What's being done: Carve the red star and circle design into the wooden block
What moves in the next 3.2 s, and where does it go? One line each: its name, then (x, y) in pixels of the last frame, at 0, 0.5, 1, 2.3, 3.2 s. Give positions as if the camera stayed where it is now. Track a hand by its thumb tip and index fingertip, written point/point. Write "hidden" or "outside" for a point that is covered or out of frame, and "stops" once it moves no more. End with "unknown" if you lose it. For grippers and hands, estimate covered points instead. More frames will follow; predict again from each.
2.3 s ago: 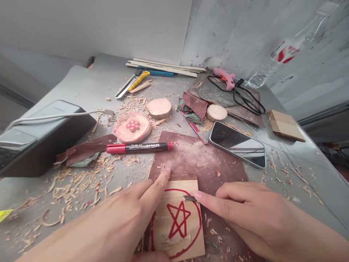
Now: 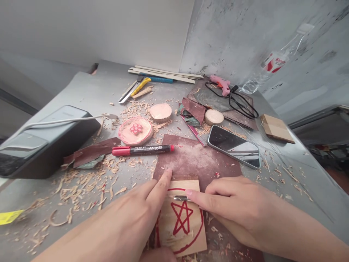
wood-handled carving chisel: (198, 200) (211, 200) (203, 203) (208, 196) (208, 196)
right hand: (210, 200)/(188, 201) (219, 200)/(195, 200) (212, 200)/(191, 200) (221, 193)/(194, 192) (216, 195)/(193, 192)

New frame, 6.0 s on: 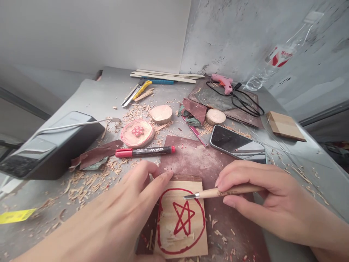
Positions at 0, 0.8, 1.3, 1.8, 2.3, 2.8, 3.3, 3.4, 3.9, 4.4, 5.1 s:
wooden block with red star and circle: (183, 218) (191, 212) (195, 200) stops
wood-handled carving chisel: (219, 192) (213, 160) (186, 160) (187, 160) (189, 159) (187, 162) (188, 163) (188, 163) (184, 167) (191, 167) (188, 165)
left hand: (158, 239)/(171, 176) (180, 232)/(184, 164) (189, 214)/(176, 181) (181, 212)/(175, 180) (185, 215)/(175, 182) (186, 220)/(170, 196) (190, 221)/(174, 193) (190, 223)/(173, 194) (189, 220)/(173, 190) (185, 217)/(172, 186) (190, 222)/(172, 191)
right hand: (223, 198)/(219, 194) (216, 133)/(208, 122) (186, 136)/(174, 121) (181, 137)/(174, 124) (185, 136)/(177, 129) (183, 141)/(178, 136) (185, 143)/(182, 137) (182, 144)/(179, 139) (178, 151)/(175, 145) (182, 146)/(184, 138) (182, 147)/(182, 141)

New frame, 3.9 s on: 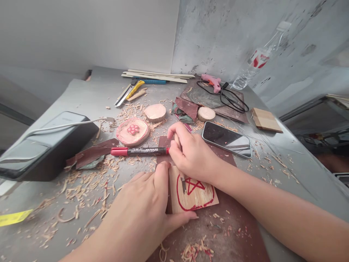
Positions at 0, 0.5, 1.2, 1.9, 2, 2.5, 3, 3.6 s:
wooden block with red star and circle: (193, 188) (193, 187) (193, 188) (193, 189) (193, 189) (167, 155) (161, 145) (157, 173)
wood-handled carving chisel: (179, 159) (186, 158) (183, 157) (184, 159) (185, 158) (202, 149) (189, 169) (191, 170)
left hand: (186, 208)/(170, 182) (183, 205)/(169, 179) (187, 209)/(169, 183) (185, 207)/(171, 185) (183, 208)/(171, 190) (172, 172)/(139, 136) (155, 145)/(129, 132) (156, 135)/(188, 155)
right hand: (173, 145)/(171, 140) (177, 140)/(178, 132) (177, 141)/(177, 135) (176, 142)/(177, 137) (176, 140)/(177, 135) (197, 156)/(217, 148) (186, 167)/(169, 172) (196, 174)/(179, 189)

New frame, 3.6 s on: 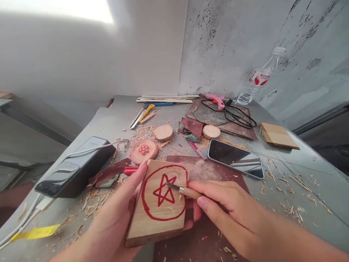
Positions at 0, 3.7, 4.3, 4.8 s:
wood-handled carving chisel: (194, 194) (209, 197) (207, 211) (202, 202)
left hand: (160, 164)/(190, 179) (144, 159)/(175, 173) (172, 173)/(181, 185) (169, 170)/(176, 176)
right hand: (198, 199)/(182, 215) (212, 196)/(215, 219) (208, 209)/(213, 229) (199, 202)/(200, 219)

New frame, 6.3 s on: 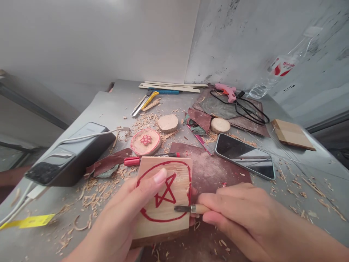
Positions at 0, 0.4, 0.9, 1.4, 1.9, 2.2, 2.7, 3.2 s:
wooden block with red star and circle: (162, 198) (157, 189) (157, 191) (169, 202) (159, 190) (170, 205) (160, 194) (158, 195)
wood-handled carving chisel: (206, 210) (213, 199) (210, 202) (205, 215) (214, 202) (202, 223) (216, 206) (211, 207)
left hand: (172, 167)/(183, 166) (159, 166)/(164, 158) (164, 166)/(170, 156) (172, 170)/(182, 171) (165, 165)/(173, 160) (169, 171)/(179, 170) (165, 166)/(172, 162) (165, 168)/(174, 161)
right hand: (206, 210)/(200, 217) (216, 200)/(207, 208) (210, 203)/(202, 207) (207, 219)/(208, 230) (216, 204)/(208, 208) (207, 226)/(205, 235) (219, 210)/(205, 209) (211, 211)/(203, 212)

